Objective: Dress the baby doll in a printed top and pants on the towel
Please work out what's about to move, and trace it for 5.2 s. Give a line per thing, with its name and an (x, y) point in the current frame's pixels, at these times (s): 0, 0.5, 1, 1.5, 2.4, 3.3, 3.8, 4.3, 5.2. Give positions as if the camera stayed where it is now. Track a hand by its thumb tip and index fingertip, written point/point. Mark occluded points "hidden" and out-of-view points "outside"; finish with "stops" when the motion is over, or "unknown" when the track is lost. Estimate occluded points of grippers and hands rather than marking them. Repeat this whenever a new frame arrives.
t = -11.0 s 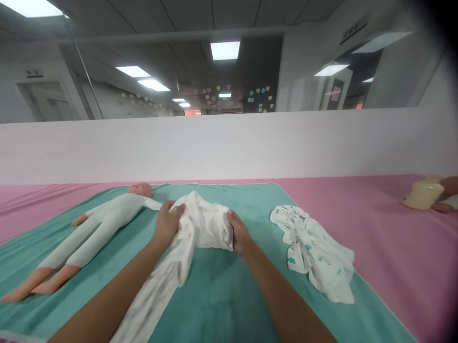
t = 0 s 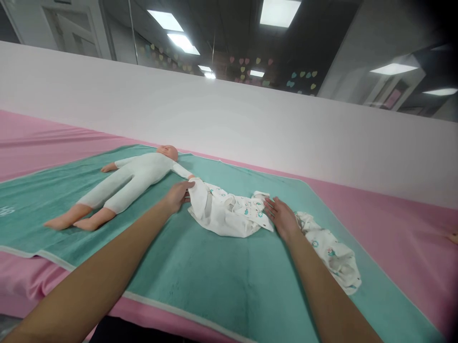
white top with teal print: (229, 211) (227, 213) (228, 219) (229, 215) (227, 212) (226, 212) (236, 200) (236, 216) (244, 210)
left hand: (198, 184)/(198, 185) (201, 185)/(202, 196) (231, 203)/(233, 188) (217, 200)/(223, 200) (207, 191)/(201, 198) (208, 189)/(208, 182) (208, 185)/(203, 166) (207, 185)/(204, 164) (213, 206)/(212, 193)
right hand: (274, 200)/(272, 200) (249, 215)/(250, 219) (239, 215)/(239, 220) (239, 215)/(240, 221) (260, 207)/(261, 210) (259, 211)/(258, 205) (281, 198)/(277, 198) (300, 194)/(289, 203) (267, 210)/(269, 217)

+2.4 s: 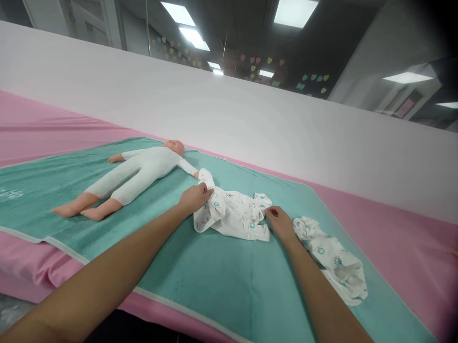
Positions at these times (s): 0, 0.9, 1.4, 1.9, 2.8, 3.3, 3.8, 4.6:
white top with teal print: (233, 212) (231, 212) (243, 200) (244, 217) (249, 212) (241, 208) (234, 219) (247, 201)
left hand: (214, 190)/(207, 195) (215, 187)/(215, 181) (217, 183)/(212, 164) (218, 183)/(217, 162) (219, 205)/(219, 191) (200, 168)/(207, 169) (206, 196)/(208, 186) (200, 177)/(202, 167)
right hand: (266, 209)/(266, 212) (265, 213)/(263, 207) (289, 201)/(284, 202) (311, 199)/(298, 208) (273, 213)/(275, 220) (279, 212)/(276, 205) (280, 209)/(281, 206) (304, 199)/(311, 191)

